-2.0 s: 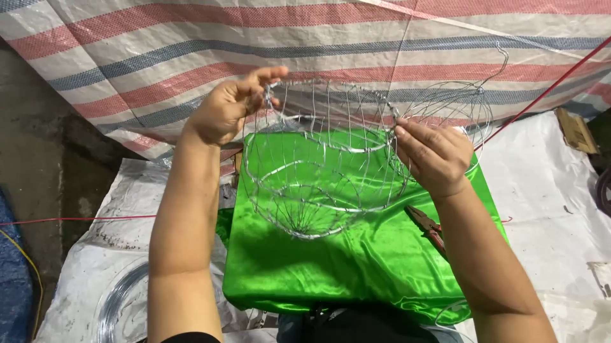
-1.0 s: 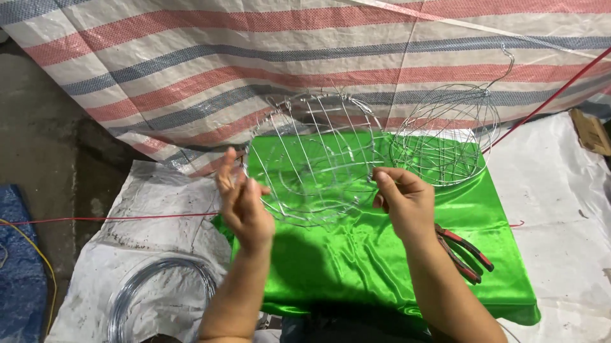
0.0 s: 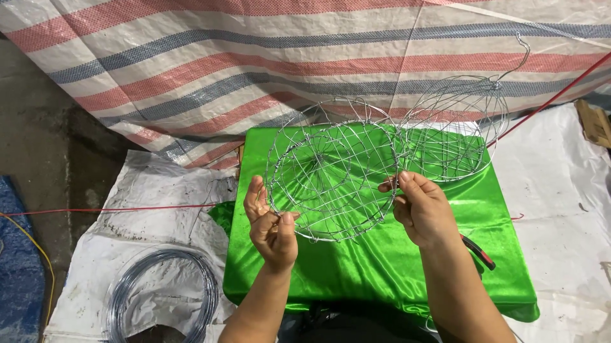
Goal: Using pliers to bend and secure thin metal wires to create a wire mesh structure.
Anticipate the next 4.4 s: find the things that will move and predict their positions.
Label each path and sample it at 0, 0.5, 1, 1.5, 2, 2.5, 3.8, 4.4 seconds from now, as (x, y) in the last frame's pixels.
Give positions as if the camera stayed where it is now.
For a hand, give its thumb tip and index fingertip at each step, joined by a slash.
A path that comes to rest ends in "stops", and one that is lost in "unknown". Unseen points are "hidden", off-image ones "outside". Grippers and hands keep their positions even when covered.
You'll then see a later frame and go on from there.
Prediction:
dome-shaped wire cage without hook: (333, 169) (329, 167) (329, 167) (321, 187) (321, 203) (323, 199) stops
left hand: (292, 213)/(299, 219) (333, 214)/(328, 194) (335, 203)/(338, 197) (346, 186)/(368, 147) (350, 215)/(338, 174) (354, 205)/(329, 168) (363, 201)/(337, 169) (363, 199)/(336, 165)
right hand: (407, 173)/(395, 179) (400, 174)/(387, 178) (400, 170)/(389, 179) (379, 181)/(376, 194) (369, 191)/(366, 205) (427, 193)/(424, 186) (374, 190)/(372, 184) (367, 192)/(373, 182)

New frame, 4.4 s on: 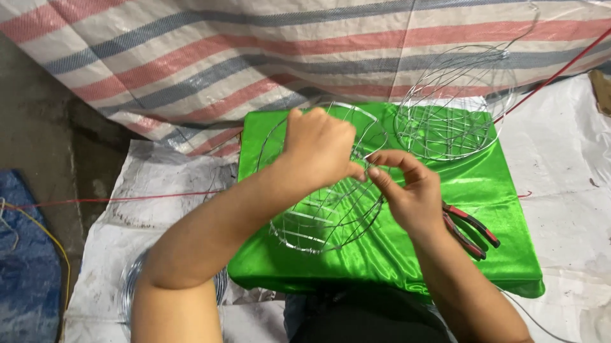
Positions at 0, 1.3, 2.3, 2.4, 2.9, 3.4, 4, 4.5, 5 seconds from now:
dome-shaped wire cage without hook: (322, 177) (338, 143) (334, 152) (336, 152) (330, 150) (330, 155) (328, 159) (330, 164) (331, 168)
red-handled pliers: (461, 225) (461, 225) (461, 225) (461, 225) (452, 213) (457, 212) (415, 211) (420, 205) (423, 211)
left hand: (361, 179)/(333, 145) (361, 171)/(345, 173) (363, 179)/(344, 181) (361, 182)/(344, 184) (355, 178)/(337, 184) (350, 183)/(332, 189) (346, 194)/(329, 197) (350, 201)/(334, 203) (357, 206)/(342, 204)
right hand: (365, 171)/(370, 160) (398, 127)/(400, 113) (393, 138)/(396, 132) (391, 141)/(395, 132) (439, 225)/(455, 206) (446, 227)/(432, 222) (417, 218)/(386, 202) (409, 216)/(403, 217) (419, 229)/(404, 216)

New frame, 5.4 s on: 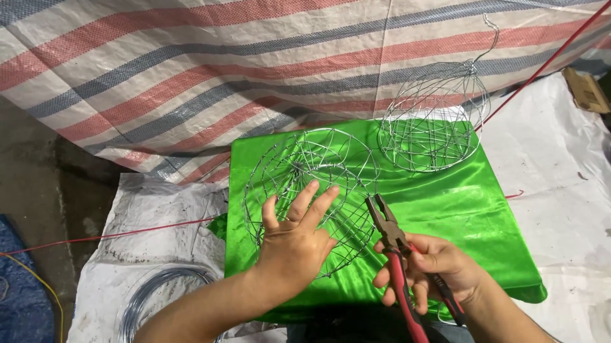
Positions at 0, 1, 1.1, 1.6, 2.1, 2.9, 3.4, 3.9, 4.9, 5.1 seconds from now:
dome-shaped wire cage without hook: (311, 200) (317, 196) (318, 196) (316, 190) (311, 198) (303, 190) (300, 161) (299, 160) (293, 212) (294, 212)
red-handled pliers: (403, 257) (404, 229) (406, 229) (398, 217) (403, 257) (405, 238) (382, 241) (378, 231) (390, 201) (409, 216)
left hand: (334, 242)/(322, 241) (339, 235)/(329, 234) (341, 236)/(328, 236) (341, 227)/(331, 231) (329, 237)/(320, 239) (324, 228)/(309, 230) (317, 197)/(317, 181) (331, 201)/(307, 180) (331, 216)/(337, 199) (329, 212)/(329, 199)
right hand: (415, 259)/(382, 246) (400, 250)/(393, 240) (401, 249)/(397, 241) (393, 231)/(402, 214) (412, 257)/(378, 242) (402, 255)/(389, 227) (382, 250)/(369, 216) (380, 240)/(366, 204) (385, 210)/(373, 179) (408, 220)/(395, 189)

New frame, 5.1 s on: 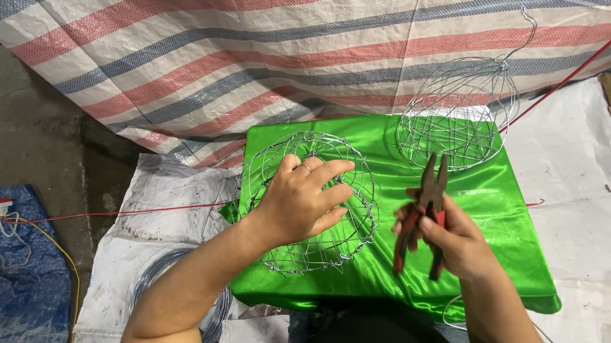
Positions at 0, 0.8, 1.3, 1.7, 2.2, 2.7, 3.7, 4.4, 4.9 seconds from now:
dome-shaped wire cage without hook: (308, 202) (312, 202) (313, 203) (317, 209) (320, 206) (310, 207) (283, 201) (266, 189) (259, 172)
red-handled pliers: (426, 215) (399, 262) (397, 264) (398, 259) (421, 266) (401, 276) (389, 288) (401, 270) (398, 257)
left hand: (343, 205)/(345, 191) (353, 203)/(339, 202) (353, 205)/(337, 207) (357, 210)/(344, 216) (367, 210)/(355, 212) (345, 218)/(339, 218) (307, 205)/(303, 205) (273, 170)/(266, 178) (236, 140)/(233, 145)
right hand: (424, 220)/(412, 188) (412, 263)/(382, 250) (406, 271)/(382, 256) (389, 274)/(379, 252) (422, 285)/(405, 268) (419, 282)/(383, 273) (409, 296)/(365, 286) (417, 274)/(380, 254) (403, 252)/(378, 233)

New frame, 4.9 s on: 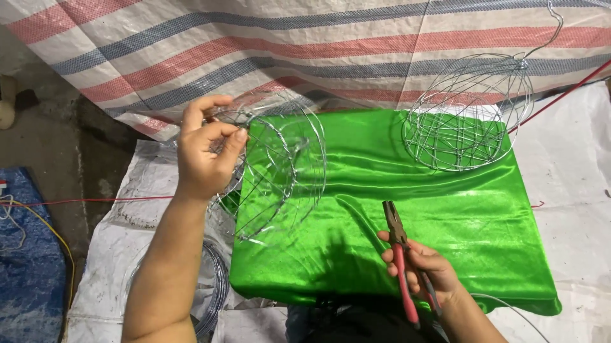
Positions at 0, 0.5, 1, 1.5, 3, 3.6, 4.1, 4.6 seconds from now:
dome-shaped wire cage without hook: (267, 168) (287, 164) (312, 137) (323, 137) (325, 161) (326, 163) (321, 168) (317, 161)
red-handled pliers: (404, 257) (407, 277) (398, 290) (399, 289) (399, 300) (396, 302) (393, 300) (390, 300)
left hand: (245, 134)/(242, 140) (328, 186)/(316, 194) (350, 202)/(357, 209) (345, 218)/(367, 213) (347, 215)/(364, 229) (346, 213)/(351, 230) (336, 217)/(345, 232) (332, 221)/(336, 234)
right hand: (409, 253)/(383, 233) (429, 288)/(387, 275) (423, 304)/(372, 283) (423, 302)/(373, 289) (424, 316)/(366, 297) (429, 320)/(369, 300) (417, 315)/(368, 303) (410, 316)/(363, 296)

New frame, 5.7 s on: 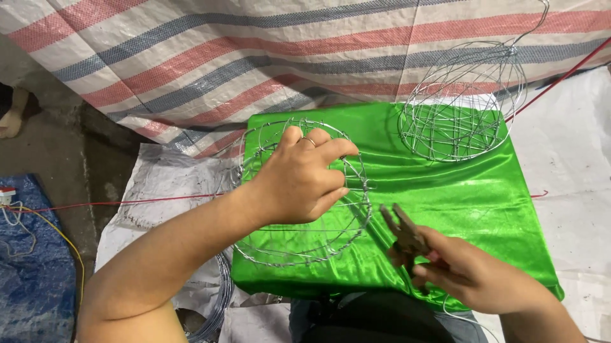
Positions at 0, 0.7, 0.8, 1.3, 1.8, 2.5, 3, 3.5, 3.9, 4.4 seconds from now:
dome-shaped wire cage without hook: (302, 192) (314, 196) (314, 197) (313, 197) (306, 175) (325, 110) (337, 126) (330, 128) (335, 123) (342, 144)
red-handled pliers: (414, 248) (417, 232) (419, 232) (418, 220) (415, 219) (436, 269) (432, 277) (415, 266) (404, 224) (397, 233)
left hand: (343, 185)/(329, 189) (364, 177)/(351, 176) (367, 178)/(353, 179) (368, 181)/(355, 184) (355, 173)/(349, 178) (355, 189)/(369, 187) (359, 204)/(381, 205) (368, 193)/(368, 202) (377, 176)/(376, 183) (375, 157)/(369, 161)
right hand: (423, 277)/(402, 230) (411, 242)/(395, 221) (414, 243)/(398, 224) (415, 240)/(414, 220) (410, 238)/(407, 234) (442, 282)/(403, 265) (429, 289)/(405, 279) (413, 277)/(395, 272) (392, 237)/(389, 209) (391, 251)/(382, 218)

